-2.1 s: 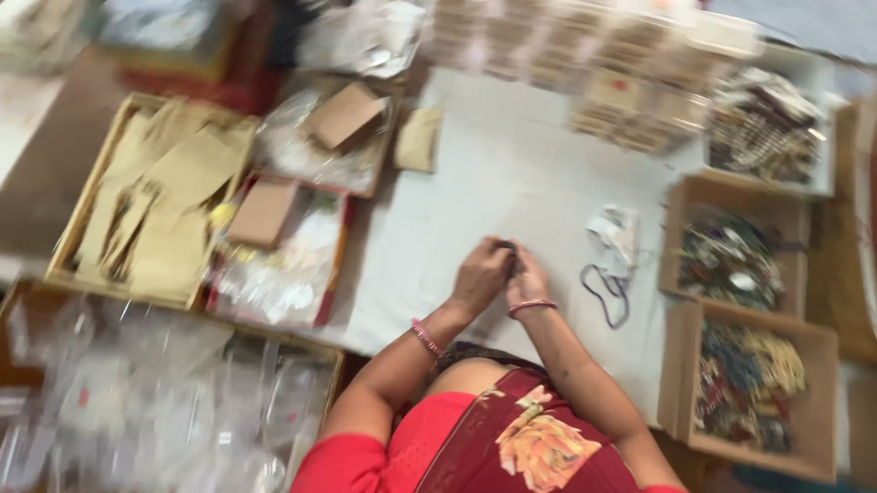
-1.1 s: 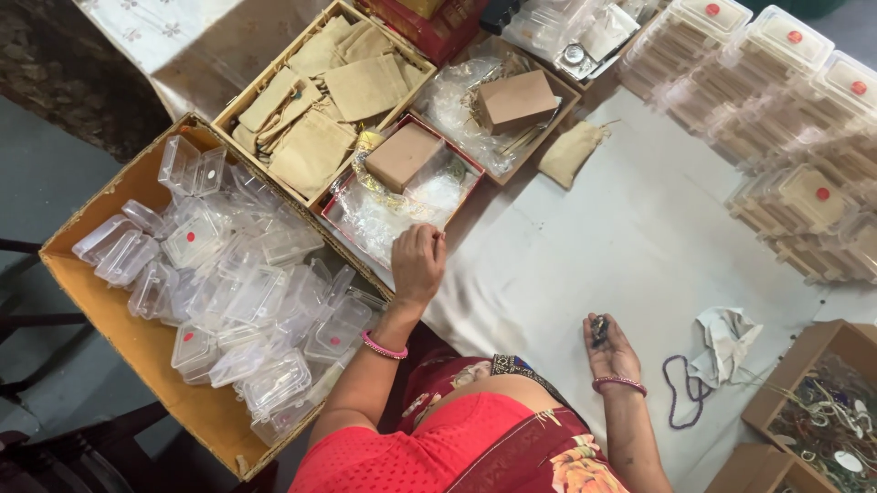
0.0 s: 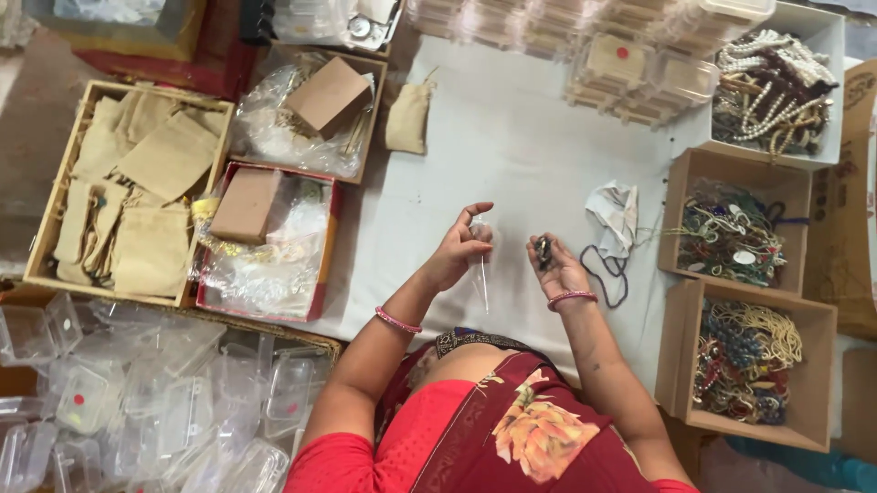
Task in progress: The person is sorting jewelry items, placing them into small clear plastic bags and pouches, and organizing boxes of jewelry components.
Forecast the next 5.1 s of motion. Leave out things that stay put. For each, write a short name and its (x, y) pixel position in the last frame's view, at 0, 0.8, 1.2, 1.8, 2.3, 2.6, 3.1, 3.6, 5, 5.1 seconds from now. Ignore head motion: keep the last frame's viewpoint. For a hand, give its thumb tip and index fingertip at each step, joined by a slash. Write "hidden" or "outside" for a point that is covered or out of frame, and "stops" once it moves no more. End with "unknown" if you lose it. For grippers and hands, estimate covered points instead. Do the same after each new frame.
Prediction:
dark bead necklace: (543, 251) (525, 260) (524, 263) (508, 281) (510, 279) (514, 279) (510, 265) (498, 253) (486, 243) (489, 239)
small clear plastic bag: (482, 260) (464, 250) (470, 226) (464, 241) (477, 249) (482, 259) (491, 237) (500, 235) (515, 256) (514, 253)
left hand: (486, 246)/(489, 206) (511, 287)/(487, 241) (487, 262)/(484, 258) (496, 262)/(484, 258) (495, 263)/(483, 261) (498, 263)/(488, 263) (487, 259)/(495, 245) (493, 258)/(505, 233) (497, 230)/(506, 226) (496, 230)/(506, 226)
right hand: (556, 241)/(547, 234) (536, 250)/(527, 244) (537, 256)/(528, 248) (515, 267)/(502, 257) (515, 267)/(499, 259) (517, 265)/(504, 254) (521, 256)/(506, 249) (524, 249)/(514, 238) (563, 251)/(588, 198) (545, 262)/(559, 209)

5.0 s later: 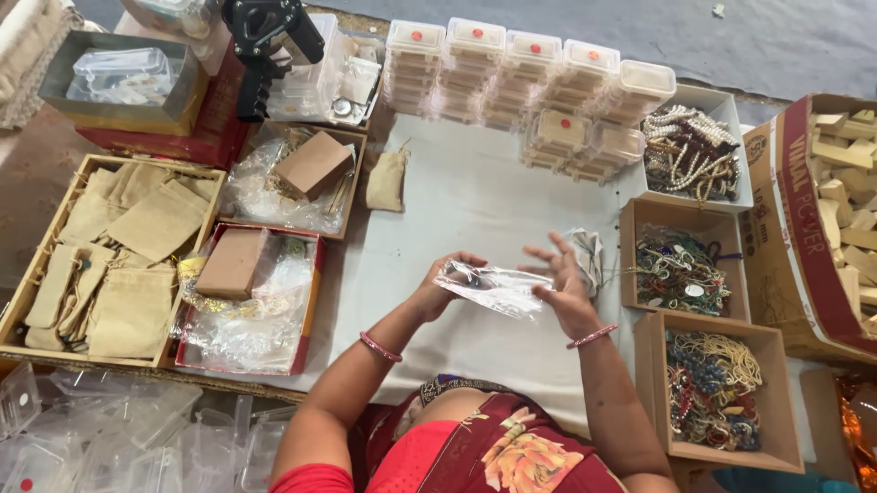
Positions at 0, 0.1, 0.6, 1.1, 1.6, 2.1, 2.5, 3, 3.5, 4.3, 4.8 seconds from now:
dark bead necklace: (466, 278) (468, 274) (491, 287) (495, 273) (501, 277) (505, 289) (497, 289) (494, 280) (496, 278) (493, 287) (492, 288)
small clear plastic bag: (493, 288) (493, 286) (513, 279) (530, 256) (534, 257) (506, 268) (498, 278) (496, 274) (496, 273) (493, 282) (492, 285)
left hand: (476, 266)/(483, 262) (474, 266)/(483, 262) (490, 280)/(505, 283) (484, 261)/(482, 271) (496, 272)/(495, 268) (495, 279)/(490, 270) (488, 275)/(484, 272) (475, 269)/(485, 272) (496, 288)/(490, 272) (486, 275)/(485, 273) (482, 273)/(484, 273)
right hand: (537, 278)/(554, 231) (521, 290)/(530, 243) (505, 280)/(508, 272) (520, 263)/(525, 265) (525, 262)/(534, 259) (512, 271)/(510, 268) (507, 276)/(505, 273) stops

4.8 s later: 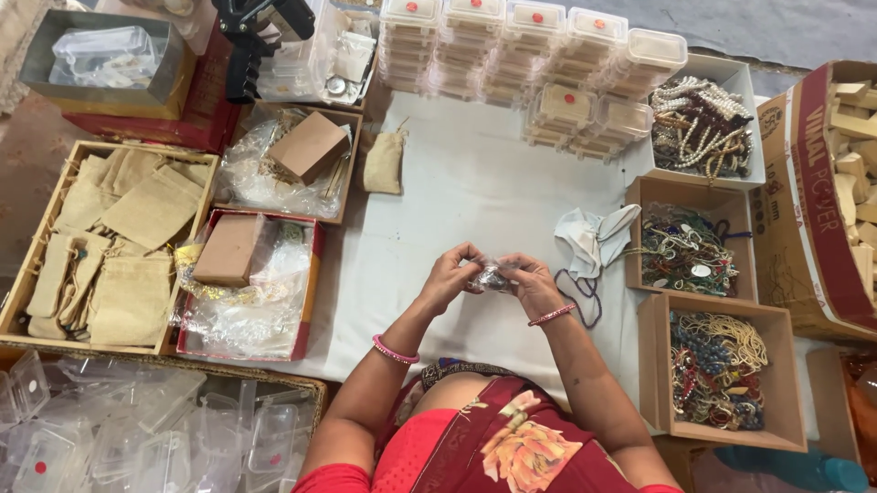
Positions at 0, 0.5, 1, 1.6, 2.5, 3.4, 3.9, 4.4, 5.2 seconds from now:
dark bead necklace: (492, 278) (488, 280) (470, 286) (485, 288) (482, 297) (486, 286) (488, 279) (473, 281) (468, 286)
small clear plastic bag: (492, 275) (485, 279) (468, 283) (482, 284) (479, 293) (494, 253) (486, 274) (469, 276) (466, 281)
beige drawstring pouch: hidden hidden (49, 268) (49, 268) (49, 268) (49, 268) (49, 268) (49, 268) (68, 260)
left hand: (481, 263)/(483, 263) (472, 274)/(475, 272) (419, 291)/(406, 278) (274, 334)/(271, 342) (306, 291)/(297, 292) (496, 255)/(492, 245) (378, 259)/(375, 247) (315, 313)/(318, 349) (131, 235)/(88, 232)
right hand: (503, 269)/(501, 263) (489, 291)/(485, 264) (471, 282)/(465, 266) (487, 279)/(482, 270) (487, 287)/(482, 275) (500, 254)/(495, 256) (492, 269)/(489, 270) (474, 269)/(470, 269) (469, 274)/(465, 276)

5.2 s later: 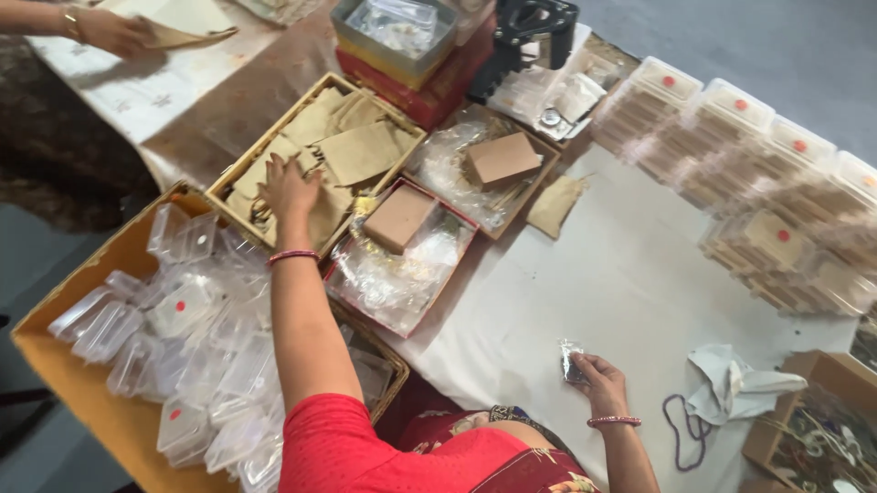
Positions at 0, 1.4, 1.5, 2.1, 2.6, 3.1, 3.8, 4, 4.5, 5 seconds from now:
dark bead necklace: (571, 367) (591, 378) (588, 375) hidden hidden (624, 366) hidden hidden hidden hidden
small clear plastic bag: (571, 362) (593, 374) (590, 369) (616, 356) (609, 345) (619, 355) hidden hidden hidden hidden
beige drawstring pouch: (270, 170) (582, 305) (579, 307) (582, 308) (604, 308) (614, 317) (603, 319) (602, 326) (590, 325) (589, 331)
left hand: (321, 172)/(293, 155) (575, 343)/(574, 319) (572, 342)/(571, 330) (581, 327)/(579, 320) (585, 327)/(613, 307) (587, 322)/(617, 302) (594, 366)/(629, 353) (592, 363)/(623, 346) (582, 367)/(613, 352) (580, 376)/(611, 366)
right hand: (579, 357)/(573, 356) (602, 375)/(596, 372) (597, 372)/(594, 366) (612, 364)/(616, 351) (607, 351)/(614, 336) (619, 366)/(624, 353) (606, 350)/(617, 352) (607, 357)/(619, 356) (600, 356)/(616, 355) (600, 362)/(612, 355)

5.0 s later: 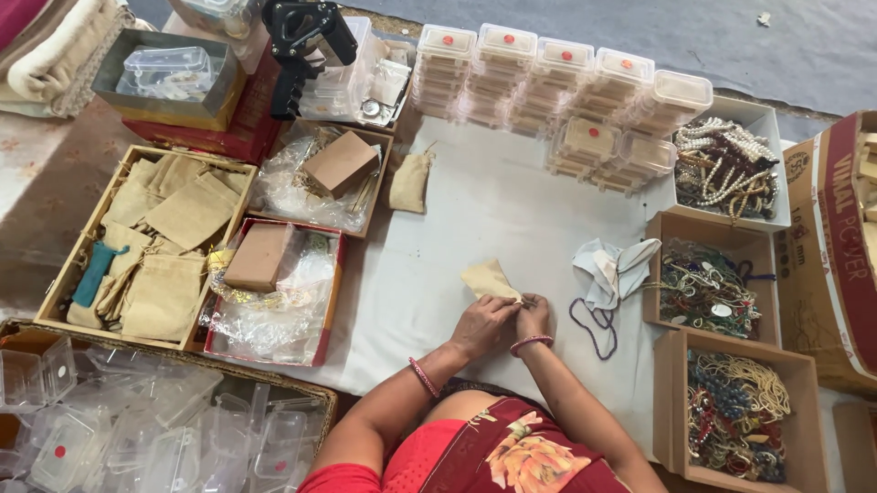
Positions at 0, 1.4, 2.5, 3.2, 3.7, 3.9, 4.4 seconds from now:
beige drawstring pouch: (491, 282) (490, 282) (491, 289) (489, 283) (490, 284) (491, 288) (503, 325)
left hand: (497, 325)/(517, 304) (477, 312)/(472, 290) (489, 311)/(490, 301) (478, 327)/(479, 316) (492, 313)/(493, 300) (489, 317)/(491, 302) (505, 302)/(500, 284)
right hand: (519, 303)/(526, 293) (489, 306)/(488, 289) (505, 331)/(511, 320) (486, 313)/(483, 305) (504, 309)/(496, 295) (500, 315)/(496, 307) (512, 312)/(509, 301)

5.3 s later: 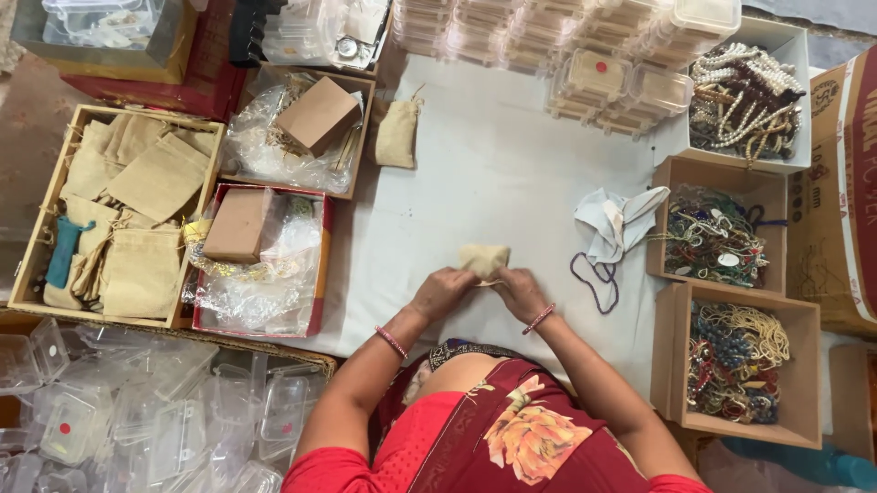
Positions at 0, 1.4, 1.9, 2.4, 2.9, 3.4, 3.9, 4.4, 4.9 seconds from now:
beige drawstring pouch: (484, 263) (488, 288) (456, 289) (490, 261) (489, 263) (548, 228) (555, 218) (552, 225) (552, 225)
clear plastic box: hidden hidden hidden (228, 386) (282, 261) (466, 216) (462, 251) (458, 250) (470, 244)
crumpled white cloth: (615, 220) (615, 220) (615, 220) (615, 220) (615, 220) (615, 220) (615, 220) (611, 204) (586, 182)
left hand: (473, 285)/(476, 280) (481, 274)/(483, 259) (446, 276)/(437, 264) (271, 383)/(244, 380) (316, 299)/(305, 279) (461, 247)/(456, 237) (441, 240)/(436, 234) (432, 236)/(431, 233) (447, 242)/(440, 224)
right hand: (494, 284)/(493, 278) (481, 282)/(479, 248) (460, 281)/(456, 273) (492, 255)/(494, 252) (491, 259)/(494, 254) (550, 230)/(561, 220) (534, 237)/(542, 228) (571, 224)/(575, 214) (579, 205)/(584, 192)

